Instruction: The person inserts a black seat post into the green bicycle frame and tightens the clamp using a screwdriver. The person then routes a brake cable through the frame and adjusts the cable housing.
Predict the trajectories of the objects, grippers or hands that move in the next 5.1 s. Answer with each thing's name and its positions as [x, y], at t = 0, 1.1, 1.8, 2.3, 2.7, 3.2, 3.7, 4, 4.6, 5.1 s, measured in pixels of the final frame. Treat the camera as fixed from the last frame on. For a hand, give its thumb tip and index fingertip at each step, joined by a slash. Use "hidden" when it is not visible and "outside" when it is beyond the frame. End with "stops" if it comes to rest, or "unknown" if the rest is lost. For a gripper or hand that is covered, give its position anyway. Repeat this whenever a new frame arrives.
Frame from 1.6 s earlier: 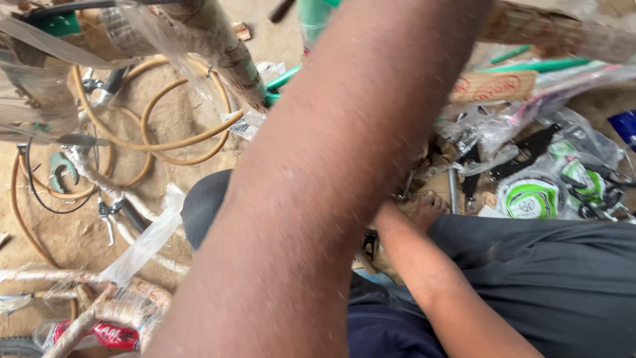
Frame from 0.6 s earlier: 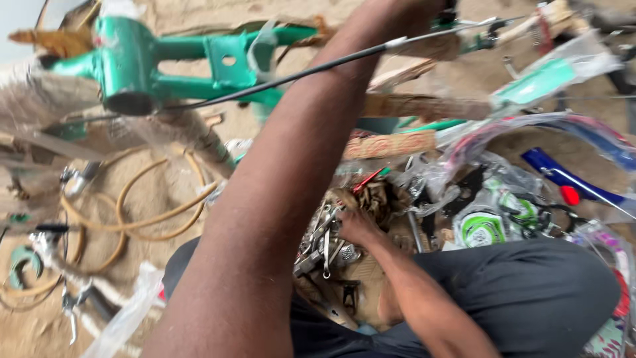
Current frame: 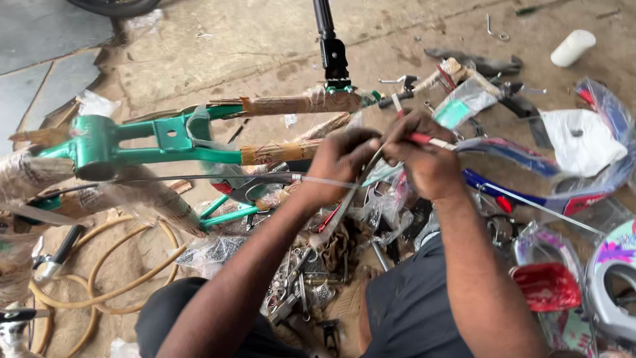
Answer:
metal ring spanner: [356, 189] [358, 206] [378, 198] [393, 186] [405, 178] [390, 180] [356, 235] [278, 287] [362, 189] [379, 109]
red Y-shaped hex key: [417, 136] [388, 150] [337, 119] [348, 123] [376, 129] [383, 124] hidden hidden hidden hidden
left hand: [375, 141]/[378, 138] [364, 149]/[367, 137] [304, 110]/[314, 119] [315, 115]/[323, 122] [355, 137]/[348, 134] [375, 128]/[364, 106] [310, 51]/[307, 63] [300, 48]/[302, 55] [318, 60]/[316, 65] [333, 55]/[328, 67]
right hand: [386, 151]/[395, 143] [391, 170]/[391, 167] [378, 144]/[374, 129] [363, 152]/[372, 143] [420, 122]/[414, 119] [415, 114]/[406, 111] [360, 156]/[355, 165] [309, 263]/[306, 259] [364, 184]/[354, 180] [375, 120]/[367, 111]

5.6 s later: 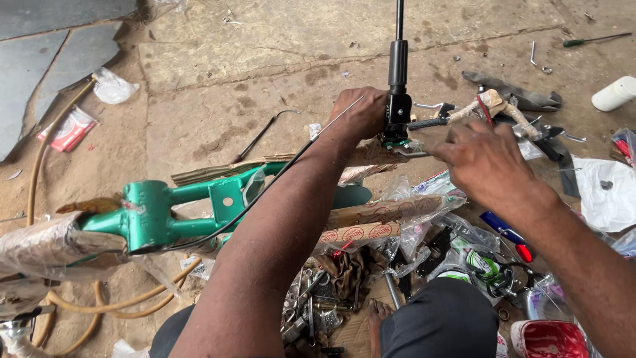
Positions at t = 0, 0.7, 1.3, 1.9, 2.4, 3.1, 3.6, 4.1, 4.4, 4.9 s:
metal ring spanner: [442, 151] [442, 107] [452, 123] [440, 158] [431, 153] [426, 156] [448, 118] [444, 143] [437, 101] [425, 163]
left hand: [383, 112]/[378, 113] [383, 116]/[379, 114] [386, 119]/[379, 118] [387, 122]/[383, 122] [383, 116]/[376, 115] [385, 117]/[379, 117] [386, 115]/[379, 114] [391, 120]/[383, 120] [384, 119]/[378, 115] [390, 123]/[380, 123]
right hand: [461, 151]/[430, 147] [439, 138]/[438, 131] [421, 153]/[431, 139] [420, 164]/[427, 150] [409, 157]/[415, 140] [408, 167]/[412, 159] [414, 156]/[431, 138] [411, 164]/[423, 142] [411, 152]/[431, 134] [404, 168]/[409, 154]

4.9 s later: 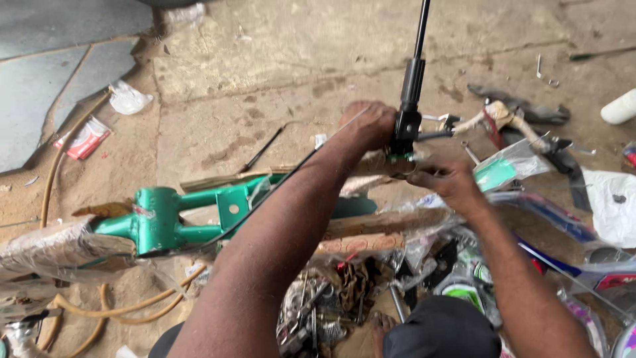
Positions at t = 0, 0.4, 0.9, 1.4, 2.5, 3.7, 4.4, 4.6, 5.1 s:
metal ring spanner: [429, 172] [439, 122] [448, 152] [434, 173] [453, 127] [441, 149] [449, 139] [444, 143] [445, 131]
left hand: [395, 133]/[385, 133] [388, 126]/[381, 123] [394, 130]/[385, 132] [395, 132]/[382, 132] [383, 125]/[376, 129] [389, 132]/[375, 136] [389, 132]/[373, 135] [386, 133]/[369, 137] [382, 128]/[371, 134]
right hand: [409, 176]/[413, 163] [419, 156]/[432, 153] [416, 177]/[432, 158] [410, 178]/[420, 164] [412, 159]/[433, 153] [412, 171]/[427, 156] [417, 167]/[432, 156] [406, 166]/[418, 157] [413, 169]/[425, 155]

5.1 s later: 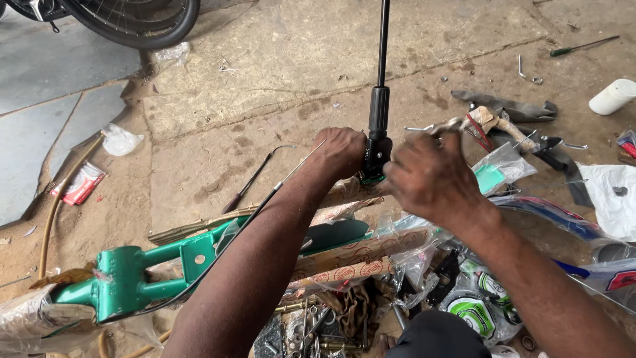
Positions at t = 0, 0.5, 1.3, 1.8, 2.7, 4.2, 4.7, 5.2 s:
metal ring spanner: [419, 150] [421, 154] [420, 164] [415, 153] [407, 195] [418, 166] [415, 151] [423, 170]
left hand: [360, 150]/[350, 157] [362, 150]/[353, 154] [365, 153]/[354, 155] [365, 151]/[354, 154] [375, 158]/[360, 158] [372, 156]/[353, 160] [363, 155]/[350, 160] [369, 158]/[353, 160]

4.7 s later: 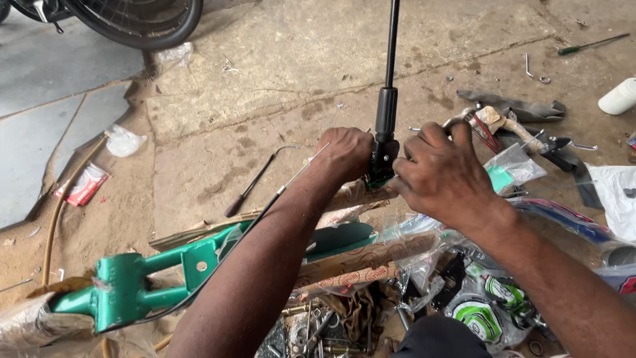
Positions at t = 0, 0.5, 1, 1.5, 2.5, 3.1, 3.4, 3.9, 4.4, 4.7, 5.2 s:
metal ring spanner: [423, 151] [431, 170] [400, 162] [433, 174] [426, 185] [427, 163] [426, 172] [432, 178] [423, 182] [428, 171] [426, 180]
right hand: [401, 191]/[414, 174] [405, 199]/[415, 181] [391, 184]/[402, 185] [398, 196]/[414, 176] [404, 200]/[428, 190] [412, 186]/[442, 171] [411, 180]/[432, 172] [401, 189]/[428, 180] [400, 197]/[420, 183] [406, 195]/[435, 176] [401, 192]/[426, 181]

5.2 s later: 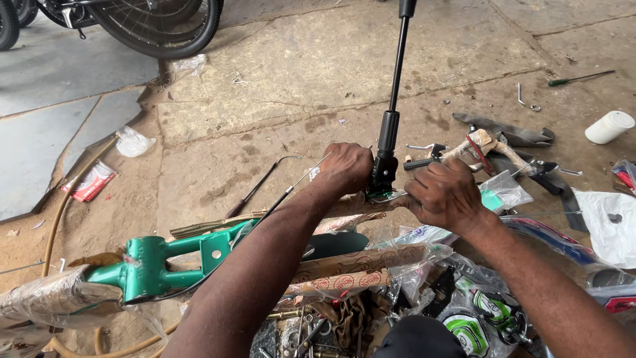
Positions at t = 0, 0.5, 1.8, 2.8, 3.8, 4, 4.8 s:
metal ring spanner: [417, 192] [446, 183] [401, 179] [401, 178] [399, 182] [400, 180] [433, 210]
left hand: [365, 165]/[356, 169] [362, 159]/[353, 165] [381, 163]/[368, 163] [374, 163]/[365, 163] [368, 164]/[357, 160] [385, 167]/[374, 166] [393, 181]/[385, 176]
right hand: [395, 202]/[417, 193] [424, 181]/[432, 179] [387, 185]/[387, 178] [388, 177]/[390, 177] [384, 186]/[386, 180] [389, 187]/[389, 179] [420, 218]/[425, 209]

